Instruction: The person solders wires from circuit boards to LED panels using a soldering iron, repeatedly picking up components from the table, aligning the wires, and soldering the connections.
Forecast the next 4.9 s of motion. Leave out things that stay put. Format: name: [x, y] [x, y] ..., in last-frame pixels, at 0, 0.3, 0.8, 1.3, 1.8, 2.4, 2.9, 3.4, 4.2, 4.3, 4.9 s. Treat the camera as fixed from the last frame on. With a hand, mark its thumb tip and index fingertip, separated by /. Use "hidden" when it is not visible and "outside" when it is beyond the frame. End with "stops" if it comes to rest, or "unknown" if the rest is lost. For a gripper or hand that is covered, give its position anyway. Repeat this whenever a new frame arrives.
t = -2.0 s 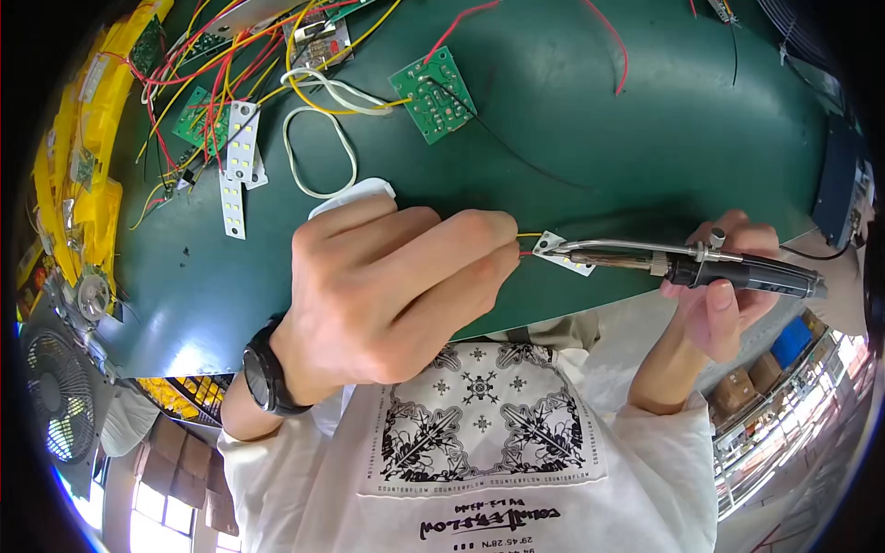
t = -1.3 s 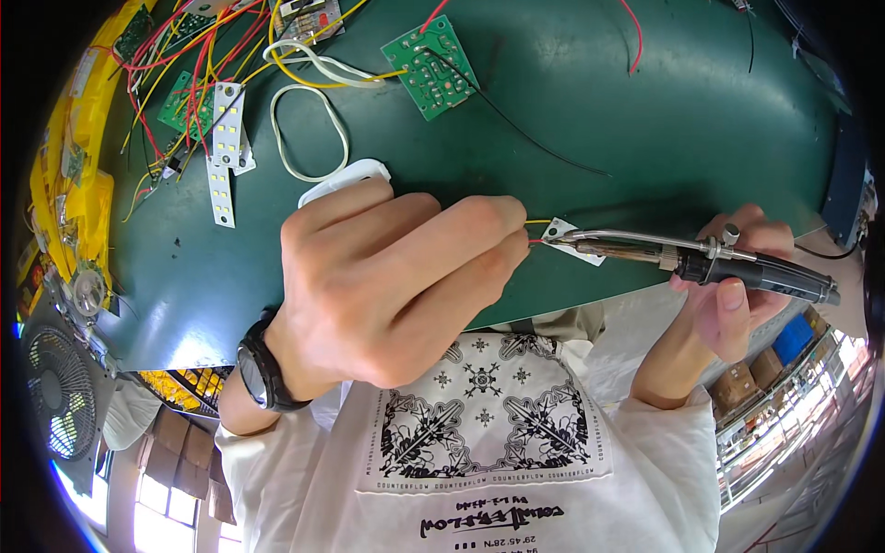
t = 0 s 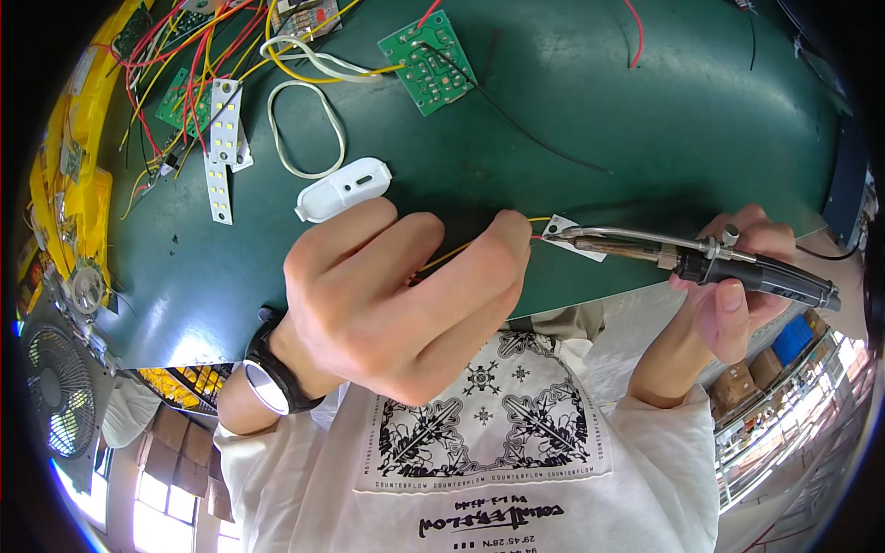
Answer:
soldering iron with solder feed tube: [691, 261] [692, 260] [714, 256] [739, 232] [752, 191] [757, 189] [762, 191] [766, 201] [773, 203] [773, 206] [770, 200]
white LED panel wired to a green circuit board: [574, 238] [576, 237] [573, 236] [575, 229] [162, 260] [60, 320] [61, 378] stops
white LED panel wired to a green circuit board: [427, 62] [427, 62] [427, 62] [427, 62] [427, 62] [427, 62] [427, 62] [486, 64] hidden hidden hidden
white rubber band: [321, 59] [321, 59] [321, 59] [321, 59] hidden hidden hidden [381, 5] [435, 119] stops
left hand: [454, 242]/[488, 238] [450, 244]/[488, 239] [449, 237]/[475, 241] [467, 223]/[488, 228] [149, 322]/[136, 312] [58, 356]/[52, 358] [416, 102]/[352, 105] [465, 182]/[411, 113] unknown
right hand: [727, 291]/[739, 233] [725, 294]/[739, 233] [752, 298]/[759, 228] [772, 272]/[781, 219] [774, 223]/[781, 194] [780, 209]/[781, 177] [787, 217]/[786, 186] [793, 229]/[794, 198] [795, 231]/[796, 202] [795, 235]/[797, 206] [791, 227]/[792, 199]

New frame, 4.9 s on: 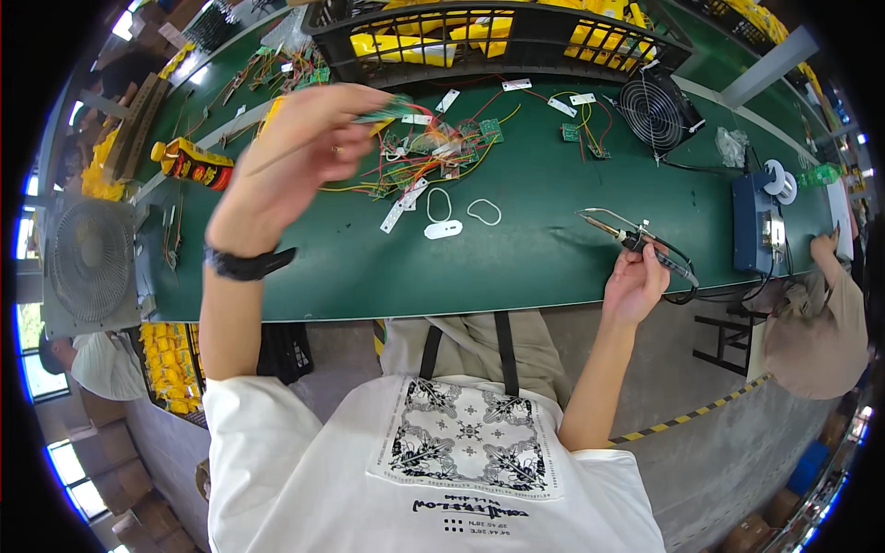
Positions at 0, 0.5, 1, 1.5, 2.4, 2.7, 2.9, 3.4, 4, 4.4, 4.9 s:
soldering iron with solder feed tube: [633, 241] [632, 241] [641, 244] [655, 240] [650, 240] [647, 240] [646, 240] [646, 240] [636, 240] stops
white LED panel wired to a green circuit board: [387, 112] [315, 98] [268, 282] [250, 266] [315, 223] [323, 215] [339, 227] [336, 230] [242, 131] [228, 62] [267, 58]
white LED panel wired to a green circuit board: hidden hidden [341, 272] [333, 277] [333, 277] [341, 256] [346, 262] [366, 235] stops
left hand: [348, 95]/[379, 103] [291, 91]/[318, 88] [260, 280]/[265, 276] [236, 268]/[232, 250] [307, 244]/[302, 234] [314, 246]/[309, 233] [329, 246]/[328, 239] [330, 225]/[323, 220] [233, 137]/[231, 117] [219, 64]/[218, 57] [257, 53]/[237, 54]
right hand: [652, 248]/[648, 235] [653, 246]/[650, 233] [657, 254]/[658, 238] [672, 253]/[663, 239] [668, 252]/[661, 240] [666, 252]/[659, 236] [663, 252]/[656, 237] [663, 251]/[656, 236] [654, 246]/[650, 233] stops

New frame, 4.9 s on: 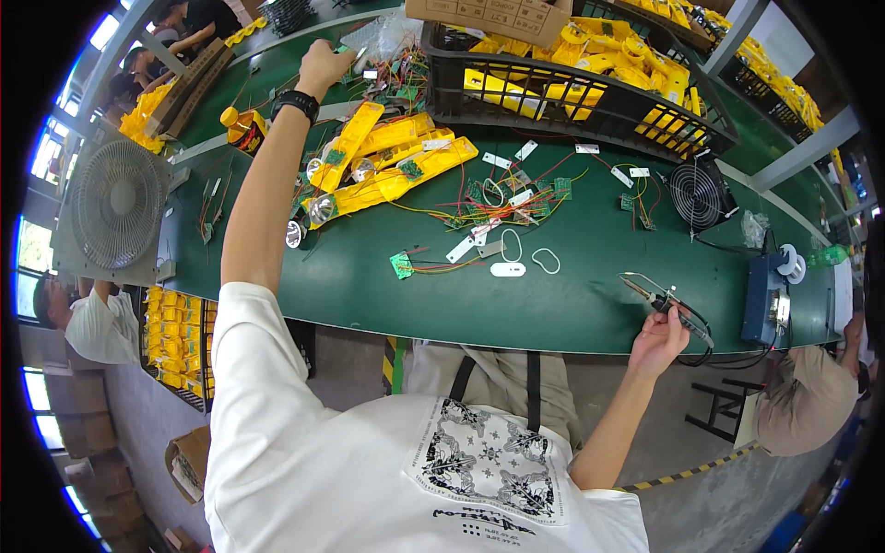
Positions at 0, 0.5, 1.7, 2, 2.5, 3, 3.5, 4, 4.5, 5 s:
soldering iron with solder feed tube: [662, 303] [664, 305] [664, 303] [666, 306] [668, 309] [621, 292] [604, 293] [595, 299] [594, 300] [601, 310]
white LED panel wired to a green circuit board: [449, 261] [449, 261] [530, 273] [537, 278] [539, 276] [540, 271] [535, 266] stops
left hand: [347, 52]/[325, 46] [415, 227]/[418, 219] [466, 263]/[465, 260] [460, 267]/[462, 254] [495, 313]/[498, 303] [500, 291]/[508, 279] [488, 300]/[503, 284] [495, 281]/[505, 270] stops
right hand: [675, 310]/[674, 300] [679, 311]/[677, 299] [678, 312]/[678, 299] [680, 314]/[680, 299] [683, 317]/[680, 301] [641, 296]/[640, 282] [617, 288]/[620, 281] [606, 297]/[613, 286] [603, 298]/[615, 288] [612, 311]/[623, 291]

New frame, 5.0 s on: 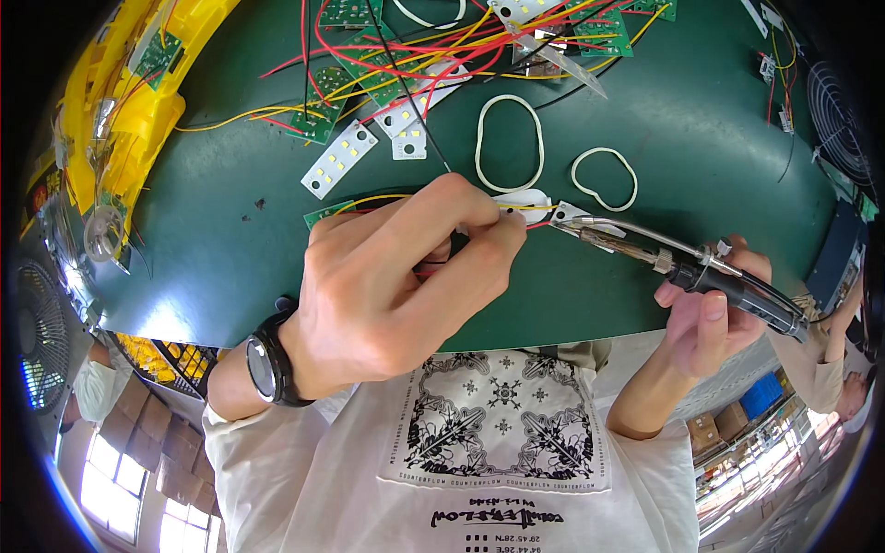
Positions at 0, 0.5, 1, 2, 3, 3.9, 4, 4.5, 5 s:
soldering iron with solder feed tube: [687, 272] [689, 268] [691, 271] [728, 259] [736, 280] [733, 278] [733, 278] [740, 266] [740, 253]
white LED panel wired to a green circuit board: [586, 227] [587, 223] [589, 223] [600, 215] [605, 241] [599, 234] [599, 235] [594, 221] [319, 250]
left hand: [476, 236]/[498, 225] [473, 232]/[503, 221] [478, 237]/[510, 227] [485, 233]/[525, 217] [505, 243]/[541, 237] [514, 241]/[535, 239] [515, 242]/[536, 241] [525, 245]/[542, 239] [192, 376]/[168, 409]
right hand: [710, 299]/[728, 242] [715, 297]/[727, 250] [721, 302]/[728, 244] [761, 288]/[760, 243] [761, 305]/[763, 264] [761, 307]/[763, 267] [762, 306]/[762, 266] [763, 292]/[768, 258] [760, 272]/[758, 248]

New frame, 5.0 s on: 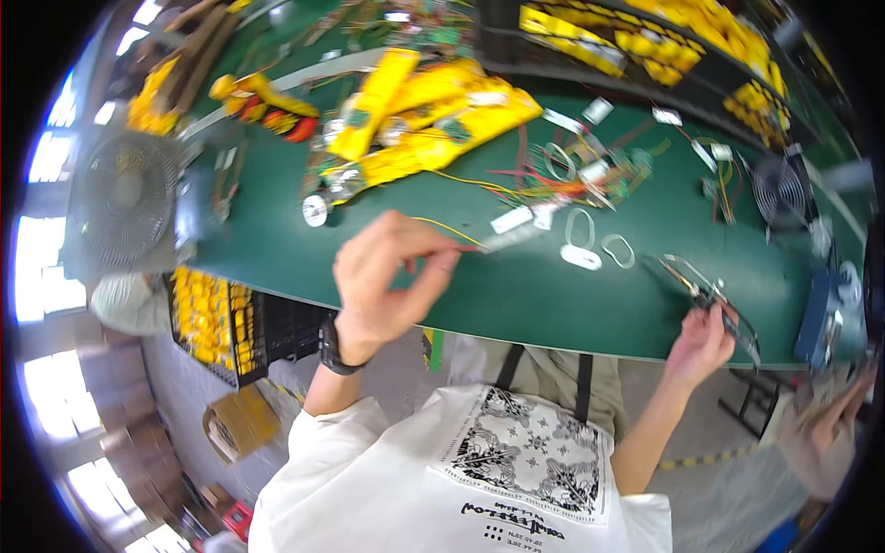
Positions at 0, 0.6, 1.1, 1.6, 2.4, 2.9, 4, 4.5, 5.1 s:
soldering iron with solder feed tube: [707, 300] [703, 292] [703, 292] [701, 291] [727, 299] [731, 302] [709, 331] [662, 336] [660, 334]
white LED panel wired to a green circuit board: [509, 238] [221, 164] stops
white LED panel wired to a green circuit board: hidden [637, 161] [637, 161] [643, 152] [779, 205] [614, 314] [605, 312] stops
left hand: [439, 249]/[434, 243] [206, 176]/[195, 175] [574, 117]/[575, 106] [652, 158]/[649, 142] [779, 142]/[761, 104] [561, 239]/[547, 231] [558, 298]/[573, 291] stops
right hand: [721, 306]/[719, 295] [719, 299]/[718, 289] [719, 299]/[718, 290] [717, 299]/[716, 290] [742, 312]/[739, 300] [746, 315]/[744, 304] [730, 340]/[733, 320] [677, 341]/[685, 321] [675, 338]/[684, 321]

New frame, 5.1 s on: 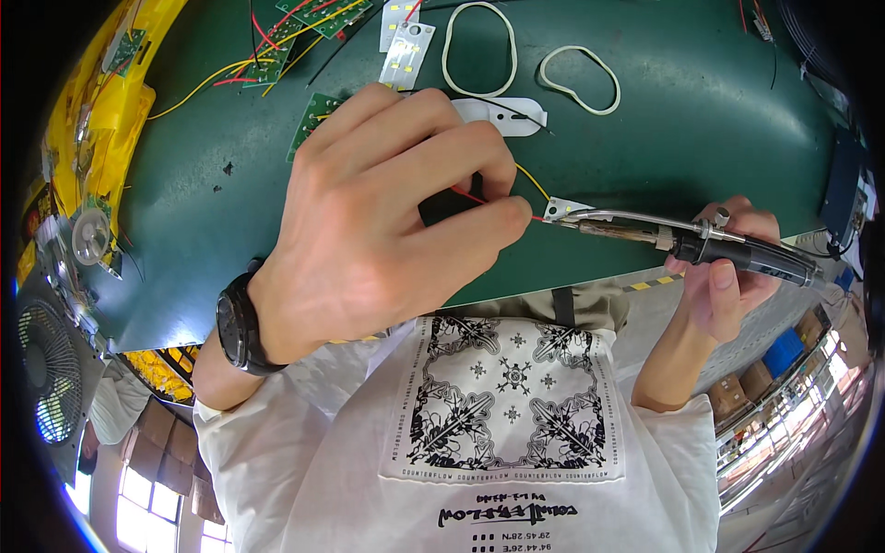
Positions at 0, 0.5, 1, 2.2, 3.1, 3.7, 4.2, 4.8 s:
soldering iron with solder feed tube: [687, 243] [684, 245] [685, 246] [689, 248] [737, 181] [743, 177] [760, 169] [780, 186]
white LED panel wired to a green circuit board: [574, 213] [569, 215] [568, 217] hidden [325, 423] hidden hidden hidden
right hand: [722, 269]/[725, 215] [717, 270]/[723, 217] [714, 273]/[724, 219] [723, 281]/[728, 218] [758, 202]/[756, 173] [762, 190]/[759, 164] [782, 197]/[778, 172] [794, 203]/[790, 185]

